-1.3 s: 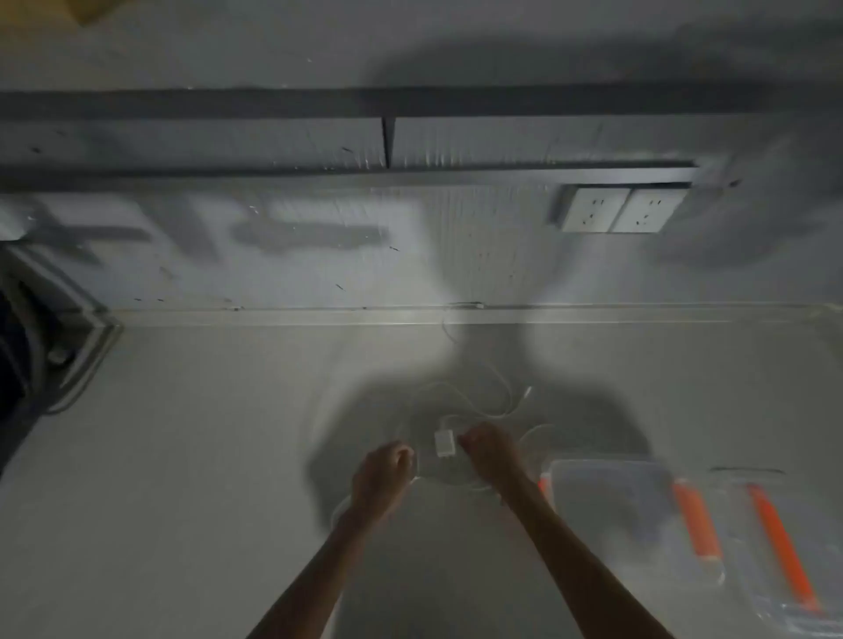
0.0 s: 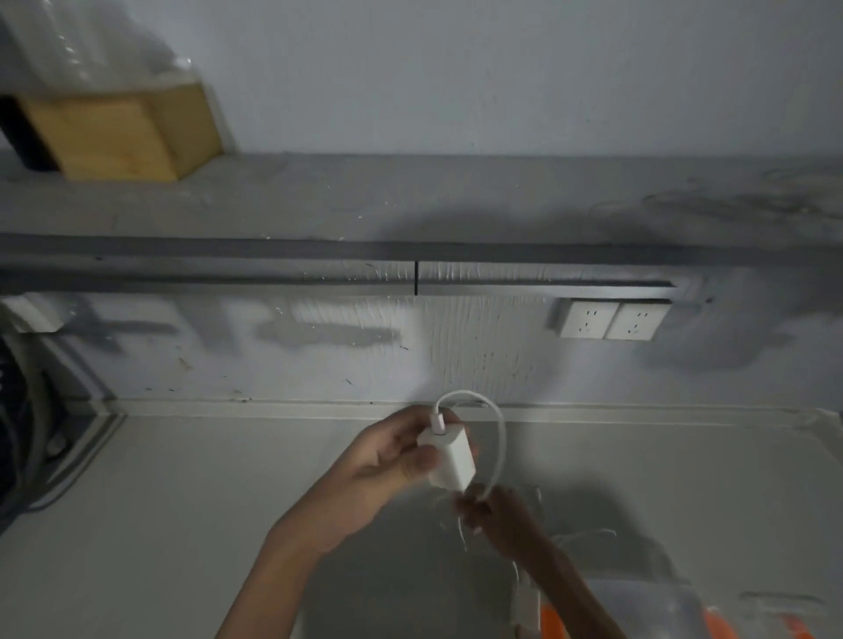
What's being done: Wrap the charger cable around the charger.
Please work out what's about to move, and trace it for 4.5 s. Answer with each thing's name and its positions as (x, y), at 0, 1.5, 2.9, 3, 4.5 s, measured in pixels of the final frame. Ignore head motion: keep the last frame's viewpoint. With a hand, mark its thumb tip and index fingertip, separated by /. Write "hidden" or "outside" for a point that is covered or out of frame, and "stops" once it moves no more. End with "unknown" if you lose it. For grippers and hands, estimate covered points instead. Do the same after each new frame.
small white charger with cable: (448, 456) (447, 439) (616, 568) (680, 601) (634, 460)
left hand: (444, 452)/(455, 430) (439, 439)/(463, 456) (633, 572)/(621, 553) (690, 605)/(678, 586) (677, 513)/(697, 476)
right hand: (466, 507)/(464, 526) (508, 378)/(488, 397) (628, 534)/(602, 514) (662, 537)/(658, 440) (597, 525)/(587, 591)

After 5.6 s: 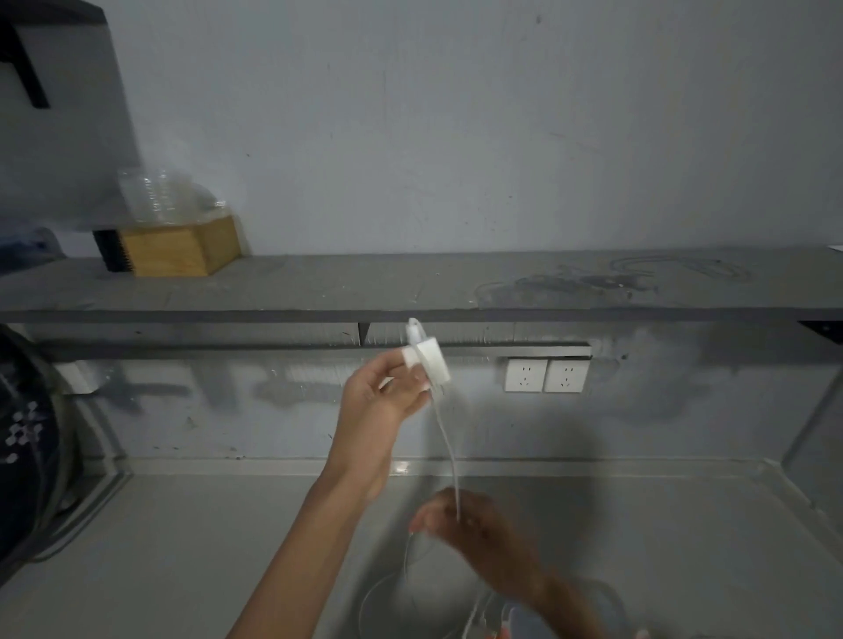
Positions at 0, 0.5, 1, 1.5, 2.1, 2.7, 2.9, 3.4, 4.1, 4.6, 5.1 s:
small white charger with cable: (427, 362) (445, 354) (423, 401) (474, 429) (413, 424) (489, 479) (490, 467) (413, 405) (451, 408) (515, 481) (470, 424)
left hand: (426, 377)/(432, 359) (441, 363)/(444, 345) (419, 408)/(420, 403) (462, 424)/(485, 417) (406, 429)/(413, 426) (476, 471)/(475, 486) (482, 467)/(503, 456) (406, 412)/(421, 413) (436, 404)/(454, 414) (507, 479)/(516, 475) (460, 426)/(478, 425)
right hand: (426, 511)/(412, 525) (432, 480)/(406, 457) (476, 471)/(462, 484) (464, 414)/(457, 439) (467, 497)/(456, 492) (543, 375)/(527, 378) (514, 383)/(502, 386) (592, 447)/(601, 484) (576, 466)/(554, 477) (550, 345)/(538, 350) (484, 470)/(473, 496)

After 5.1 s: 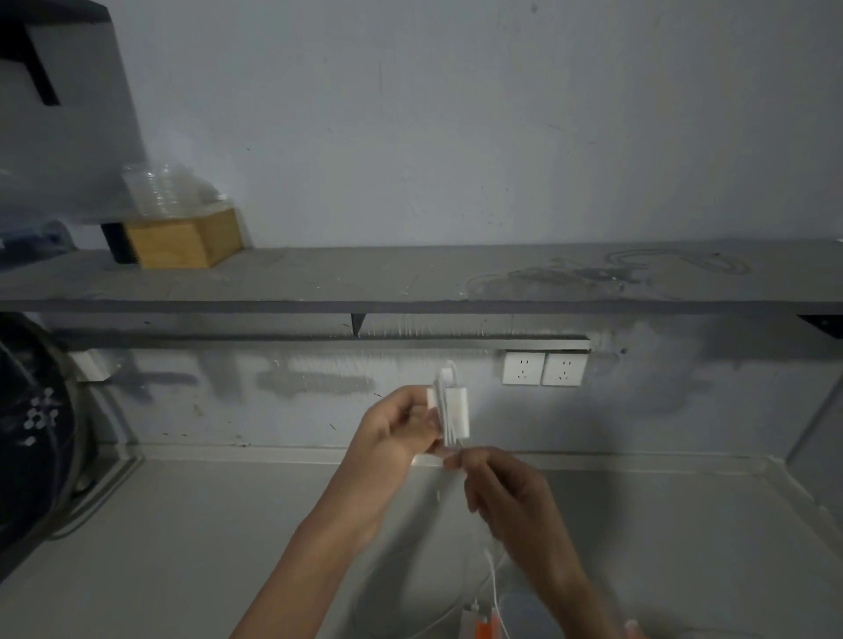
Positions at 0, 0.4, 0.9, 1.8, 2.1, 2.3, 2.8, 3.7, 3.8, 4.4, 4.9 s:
small white charger with cable: (450, 412) (424, 419) (483, 458) (494, 497) (480, 485) (414, 406) (439, 504) (349, 447) (371, 464) (383, 468) (406, 455)
left hand: (439, 414)/(458, 413) (413, 421)/(425, 416) (470, 460)/(499, 441) (477, 491)/(511, 478) (475, 495)/(497, 467) (406, 435)/(429, 408) (430, 502)/(447, 494) (351, 460)/(362, 431) (372, 475)/(386, 444) (387, 478)/(404, 452) (410, 463)/(419, 449)
right hand: (465, 457)/(451, 481) (487, 506)/(462, 486) (495, 398)/(483, 400) (522, 415)/(522, 411) (485, 445)/(476, 465) (460, 511)/(443, 505) (499, 466)/(478, 459) (427, 519)/(408, 501) (449, 486)/(434, 470) (421, 476)/(409, 449) (442, 479)/(436, 475)

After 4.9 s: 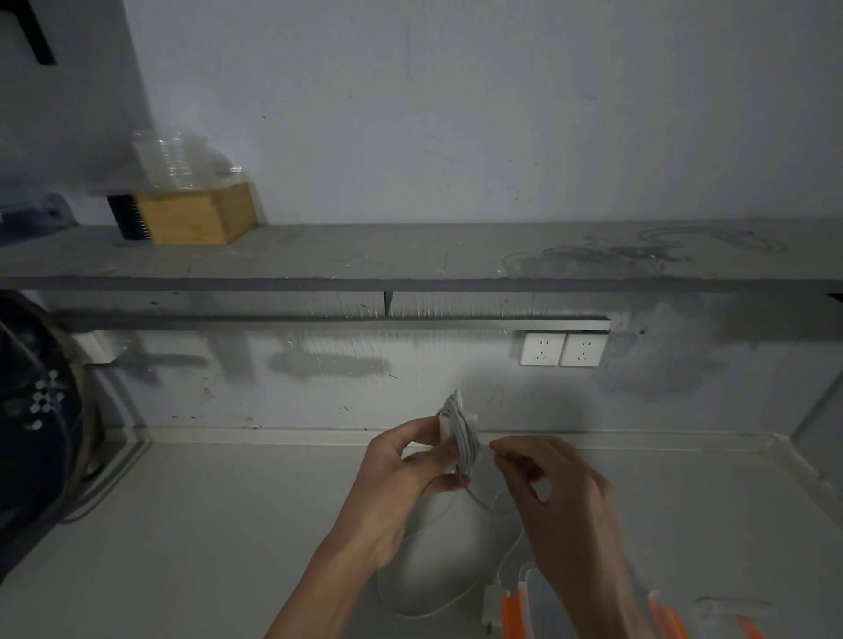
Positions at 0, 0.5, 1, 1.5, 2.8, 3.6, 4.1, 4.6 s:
small white charger with cable: (460, 436) (472, 442) (479, 465) (481, 491) (452, 493) (395, 530) (508, 506) (674, 503)
left hand: (465, 445)/(471, 431) (476, 442)/(488, 431) (482, 468)/(492, 465) (481, 485)/(492, 486) (428, 521)/(474, 476) (383, 487)/(417, 526) (506, 473)/(520, 480) (652, 474)/(664, 483)
right hand: (498, 460)/(494, 456) (492, 463)/(490, 442) (502, 484)/(506, 453) (480, 461)/(466, 439) (476, 484)/(451, 476) (404, 535)/(411, 495) (543, 497)/(522, 488) (674, 497)/(655, 489)

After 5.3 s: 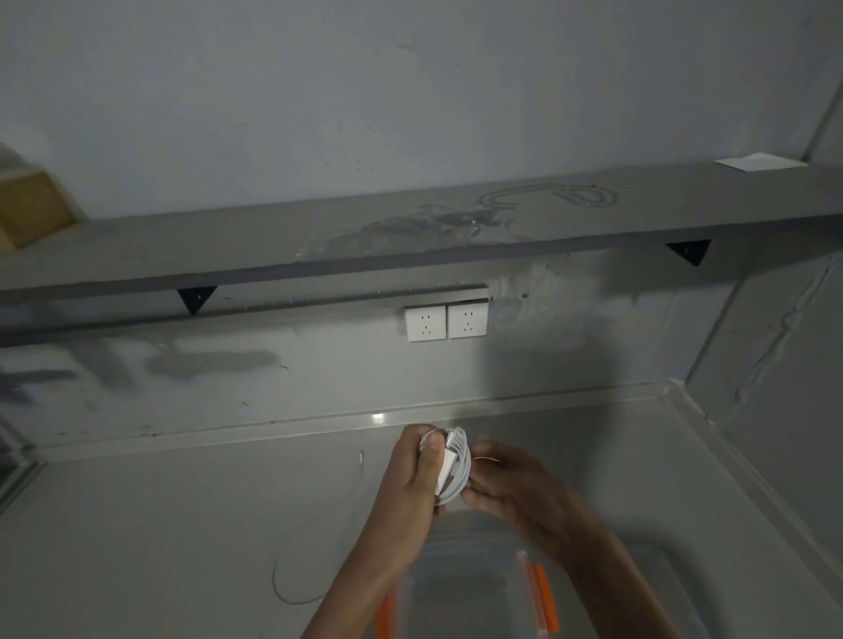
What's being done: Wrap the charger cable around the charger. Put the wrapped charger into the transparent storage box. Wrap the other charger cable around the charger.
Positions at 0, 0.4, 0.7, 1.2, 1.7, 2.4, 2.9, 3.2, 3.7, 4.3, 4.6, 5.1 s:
small white charger with cable: (448, 465) (383, 449) (400, 476) (434, 573) (443, 580) (431, 598) (415, 599) stops
larger square white charger with cable: (381, 581) (381, 581) (381, 581) (381, 581) (381, 581) (381, 581) (381, 581) (388, 580) (337, 624) outside (233, 538) (176, 458)
left hand: (437, 435)/(455, 449) (385, 431)/(396, 422) (407, 476)/(409, 450) (439, 579)/(448, 585) (427, 595)/(428, 617) outside/(390, 567) (360, 577)/(363, 571) (386, 581)/(384, 572) (355, 604)/(323, 578) outside/(241, 636) (207, 567)/(226, 537) (198, 457)/(202, 445)
right hand: (465, 470)/(451, 460) (402, 475)/(400, 444) (426, 488)/(423, 457) (452, 582)/(451, 569) (454, 587)/(453, 572) (440, 606)/(446, 592) (424, 534)/(414, 529) (383, 537)/(370, 530) (351, 568)/(339, 559) (261, 597)/(256, 600) (244, 539)/(230, 549) (118, 631)/(163, 588)

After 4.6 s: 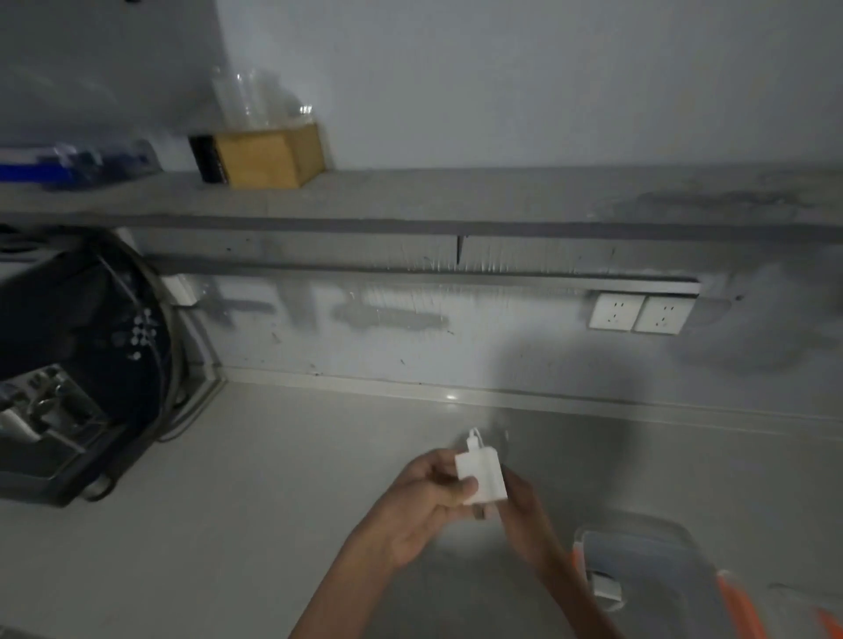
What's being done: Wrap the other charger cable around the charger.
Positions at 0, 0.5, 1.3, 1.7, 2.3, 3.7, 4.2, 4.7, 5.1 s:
larger square white charger with cable: (481, 476) (484, 389) (466, 409) (511, 411) (497, 411) (516, 421) (489, 392) (563, 465) (461, 365)
left hand: (474, 496)/(477, 473) (482, 393)/(467, 384) (463, 378)/(487, 390) (510, 367)/(538, 400) (490, 407)/(505, 393) (506, 404)/(531, 391) (478, 387)/(478, 404) (545, 447)/(571, 438) (451, 368)/(469, 361)
right hand: (483, 480)/(469, 485) (507, 530)/(494, 503) (618, 422)/(588, 430) (519, 386)/(515, 345) (504, 370)/(492, 370) (513, 394)/(511, 417) (531, 485)/(518, 467) (568, 387)/(577, 414) (494, 521)/(480, 524)

